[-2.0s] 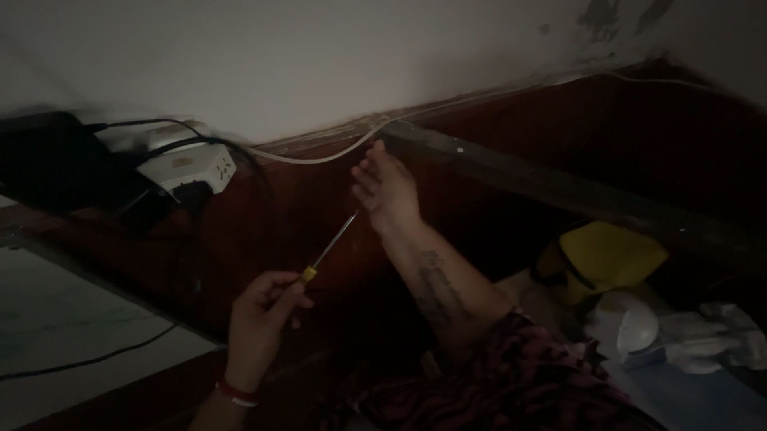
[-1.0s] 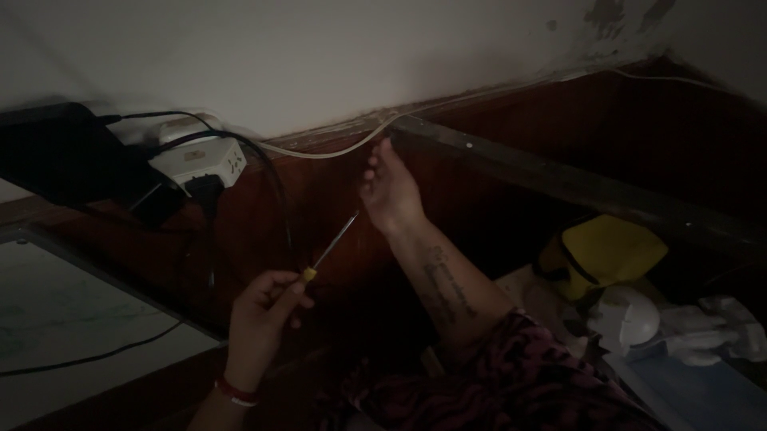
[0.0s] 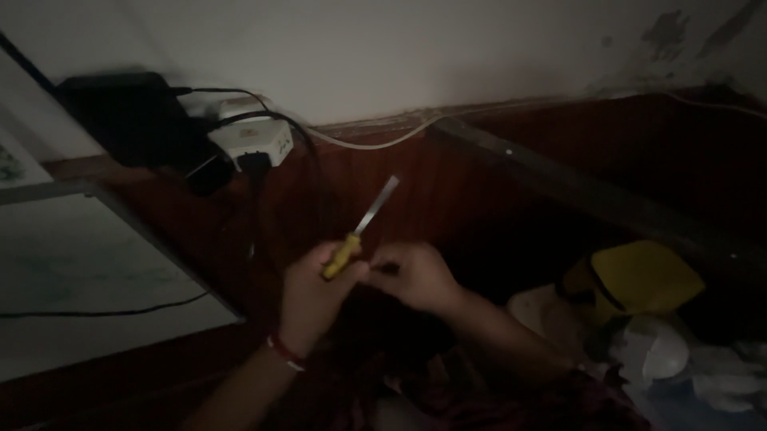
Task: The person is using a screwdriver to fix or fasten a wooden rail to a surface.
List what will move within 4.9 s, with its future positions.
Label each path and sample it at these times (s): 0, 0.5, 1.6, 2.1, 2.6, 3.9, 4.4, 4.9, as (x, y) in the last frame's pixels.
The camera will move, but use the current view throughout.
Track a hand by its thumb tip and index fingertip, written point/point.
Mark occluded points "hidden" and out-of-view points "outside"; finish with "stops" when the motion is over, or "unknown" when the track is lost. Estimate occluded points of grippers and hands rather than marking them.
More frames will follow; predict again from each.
yellow-handled screwdriver: (357, 233) (333, 243) (327, 288) (436, 335) (541, 380) (588, 349) (635, 366) (678, 380)
left hand: (361, 263)/(358, 248) (346, 270)/(338, 251) (327, 313)/(329, 299) unknown
right hand: (363, 275)/(369, 267) (368, 252)/(367, 245) (389, 124)/(387, 115) (707, 360)/(708, 347) outside unknown

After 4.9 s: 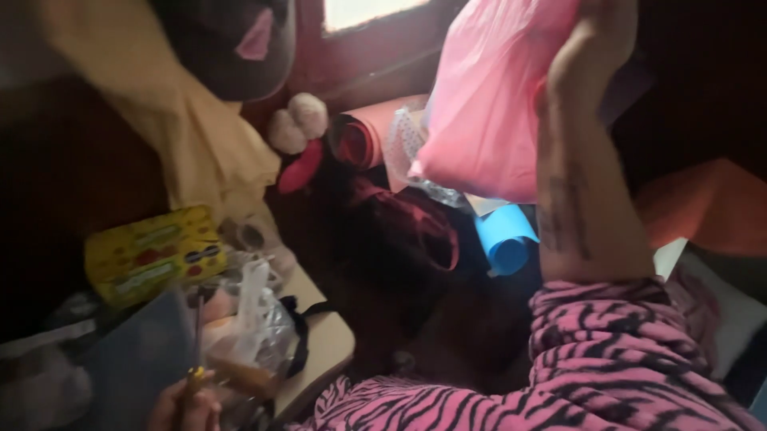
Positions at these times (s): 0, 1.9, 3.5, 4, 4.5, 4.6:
yellow-handled screwdriver: (198, 369) outside (147, 373) (159, 339) (170, 305) (182, 301)
pink plastic bag: (491, 108) (479, 216) stops
pale yellow sweatshirt: (180, 126) (158, 101) outside (216, 60) (444, 108) (451, 109)
left hand: (203, 395)/(203, 380) outside (147, 391)/(166, 375) unknown
right hand: outside (201, 173)/(209, 131) outside outside unknown

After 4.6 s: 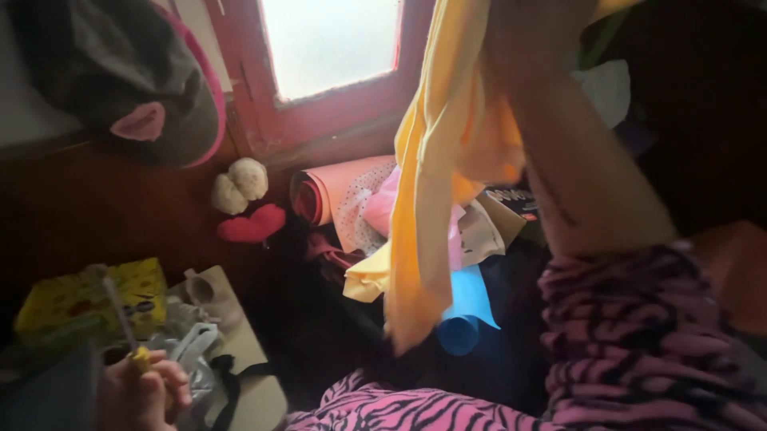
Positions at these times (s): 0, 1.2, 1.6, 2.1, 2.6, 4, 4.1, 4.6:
yellow-handled screwdriver: (137, 350) (20, 338) (11, 325) (5, 315) (3, 303) outside outside (47, 277)
pale yellow sweatshirt: (441, 168) (448, 217) stops
left hand: (147, 368)/(153, 354) (26, 350)/(16, 338) (21, 338)/(38, 330) (1, 301)/(23, 296) (6, 286)/(23, 285) (1, 279)/(35, 267) outside/(35, 266) (43, 239)/(66, 241)
right hand: (505, 9)/(515, 6) (133, 361)/(124, 359) (28, 369)/(53, 383) (33, 347)/(36, 361) (26, 335)/(31, 351) outside outside (14, 333)/(38, 323)

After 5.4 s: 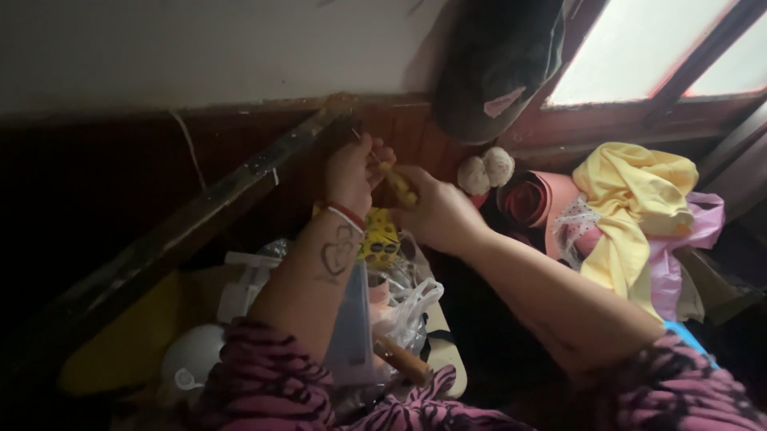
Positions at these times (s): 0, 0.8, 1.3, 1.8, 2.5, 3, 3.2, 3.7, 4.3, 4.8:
yellow-handled screwdriver: (385, 169) (381, 168) (374, 173) (371, 172) (372, 175) (367, 180) (365, 186) (390, 192) (406, 211) (412, 209)
left hand: (366, 137)/(377, 146) (361, 138)/(372, 145) (354, 140)/(367, 148) (344, 141)/(358, 145) (347, 143)/(361, 149) (338, 152)/(356, 158) (356, 165)/(376, 176) (384, 197)/(400, 202) (402, 210)/(424, 214) (406, 203)/(423, 215)
right hand: (401, 205)/(394, 175) (390, 206)/(389, 174) (388, 206)/(388, 181) (389, 197)/(381, 193) (383, 201)/(384, 181) (381, 206)/(379, 192) (381, 222)/(375, 196) (412, 237)/(417, 205) (433, 239)/(427, 253) (433, 257)/(438, 218)

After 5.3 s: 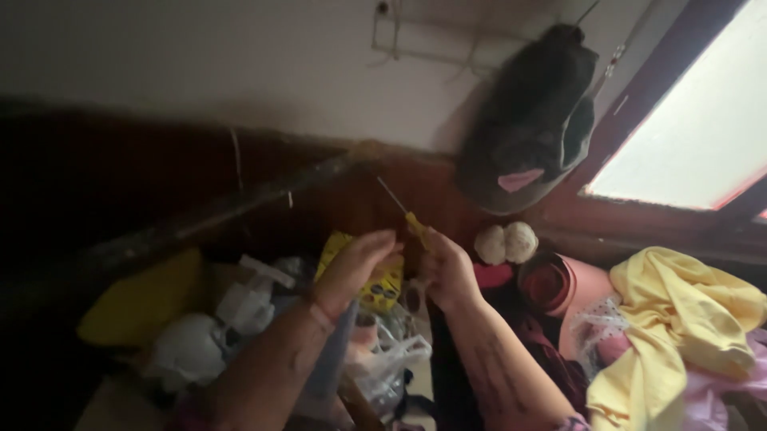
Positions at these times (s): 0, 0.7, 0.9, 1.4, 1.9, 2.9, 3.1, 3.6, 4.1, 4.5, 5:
yellow-handled screwdriver: (409, 215) (372, 200) (373, 198) (385, 204) (376, 213) (375, 210) (375, 210) (377, 185) (383, 195) (383, 189) (396, 180)
left hand: (387, 234)/(399, 238) (355, 194)/(372, 199) (365, 175)/(379, 183) (368, 179)/(384, 185) (367, 174)/(380, 184) (367, 183)/(380, 188) (366, 188)/(380, 192) (371, 166)/(380, 171) (381, 173)/(392, 181) (377, 165)/(389, 170) (391, 173)/(402, 181)
right hand: (431, 230)/(419, 237) (387, 224)/(383, 202) (378, 227)/(378, 200) (388, 226)/(389, 212) (399, 225)/(380, 235) (377, 233)/(370, 219) (383, 233)/(374, 215) (377, 220)/(378, 184) (387, 235)/(383, 188) (394, 211)/(386, 200) (414, 209)/(413, 199)

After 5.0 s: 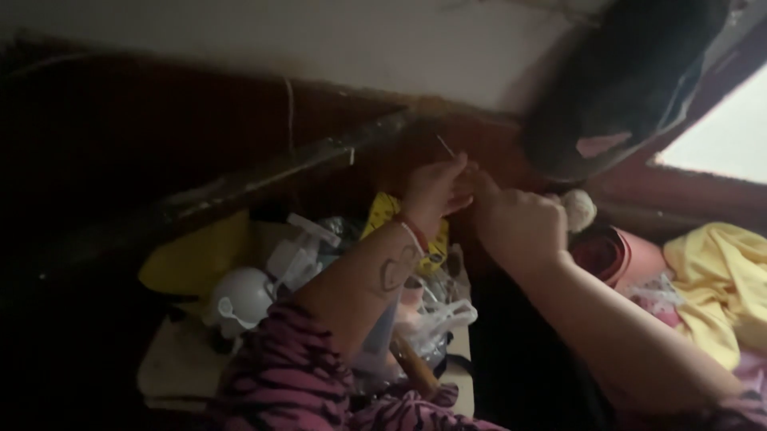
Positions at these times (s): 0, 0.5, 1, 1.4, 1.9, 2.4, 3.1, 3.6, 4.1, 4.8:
yellow-handled screwdriver: (466, 168) (453, 184) (464, 190) (457, 183) (462, 183) (453, 180) (447, 190) (448, 195) (462, 201) (459, 195)
left hand: (459, 159)/(468, 169) (443, 164)/(454, 170) (448, 177)/(463, 187) (442, 157)/(447, 165) (435, 154)/(444, 161) (433, 154)/(440, 161) (435, 170)/(448, 177) (453, 199)/(460, 211) (456, 190)/(474, 203) (452, 185)/(475, 202)
right hand: (488, 203)/(486, 191) (496, 213)/(465, 201) (479, 231)/(474, 197) (473, 232)/(465, 192) (478, 207)/(482, 182) (467, 221)/(479, 175) (474, 222)/(451, 224) (448, 238)/(465, 204) (503, 235)/(469, 241) (481, 221)/(458, 226)

